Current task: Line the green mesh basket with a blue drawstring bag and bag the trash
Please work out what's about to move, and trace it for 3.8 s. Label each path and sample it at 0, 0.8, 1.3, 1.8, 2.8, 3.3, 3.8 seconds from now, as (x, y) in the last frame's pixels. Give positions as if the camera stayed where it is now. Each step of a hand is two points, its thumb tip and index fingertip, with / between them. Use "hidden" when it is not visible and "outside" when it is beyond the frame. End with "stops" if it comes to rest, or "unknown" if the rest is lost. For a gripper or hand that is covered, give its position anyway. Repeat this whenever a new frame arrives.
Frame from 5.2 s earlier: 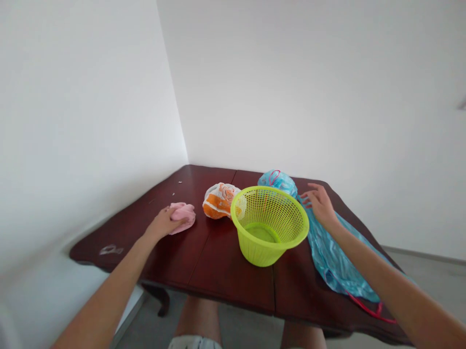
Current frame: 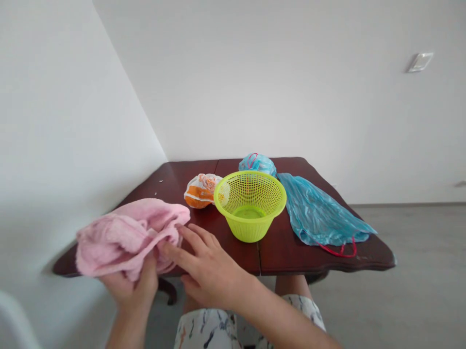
pink cloth: (131, 238) (149, 216) stops
blue drawstring liner bag: (320, 215) (320, 215) (312, 225) (300, 276) (268, 304) (253, 305) (232, 326)
left hand: (160, 247)/(125, 227) (170, 240)/(167, 227) (197, 269)/(202, 263) unknown
right hand: (181, 278)/(157, 247) (343, 246)/(333, 230) (318, 242)/(317, 244) (263, 300)/(267, 273) (270, 273)/(272, 282) (308, 267)/(311, 269) (268, 277)/(275, 277)

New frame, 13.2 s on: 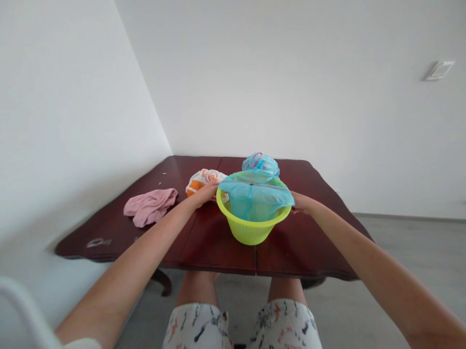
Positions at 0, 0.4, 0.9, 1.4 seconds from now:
blue drawstring liner bag: (255, 196) (256, 197) (257, 201) (253, 206)
left hand: (230, 188)/(229, 189) (220, 183)/(225, 179) (232, 208)/(228, 196) (221, 220)/(217, 213)
right hand: (274, 199)/(279, 205) (292, 198)/(286, 188) (290, 203)/(287, 205) (291, 229)/(285, 229)

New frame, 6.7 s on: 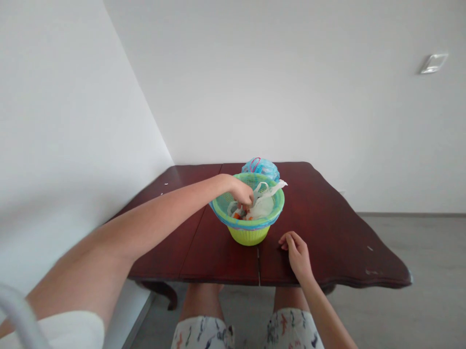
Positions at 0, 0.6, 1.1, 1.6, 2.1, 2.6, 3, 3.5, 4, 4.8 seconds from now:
blue drawstring liner bag: (248, 208) (248, 208) (248, 208) (248, 206) (245, 206) (247, 207) (246, 206) (249, 201) stops
left hand: (248, 205)/(251, 206) (254, 205)/(255, 209) (258, 208)/(259, 207) (227, 230)/(228, 220) (226, 221)/(227, 223) (227, 207)/(226, 207) (223, 221)/(216, 201) (226, 196)/(223, 180) (229, 181)/(228, 176) (225, 169)/(232, 171)
right hand: (286, 232)/(282, 243) (286, 232)/(283, 243) (287, 232)/(283, 243) (275, 233)/(272, 224) (276, 226)/(271, 226) (277, 208)/(274, 208) (287, 211)/(286, 203) (279, 199)/(277, 192) (274, 188)/(274, 186) (275, 176)/(274, 170)

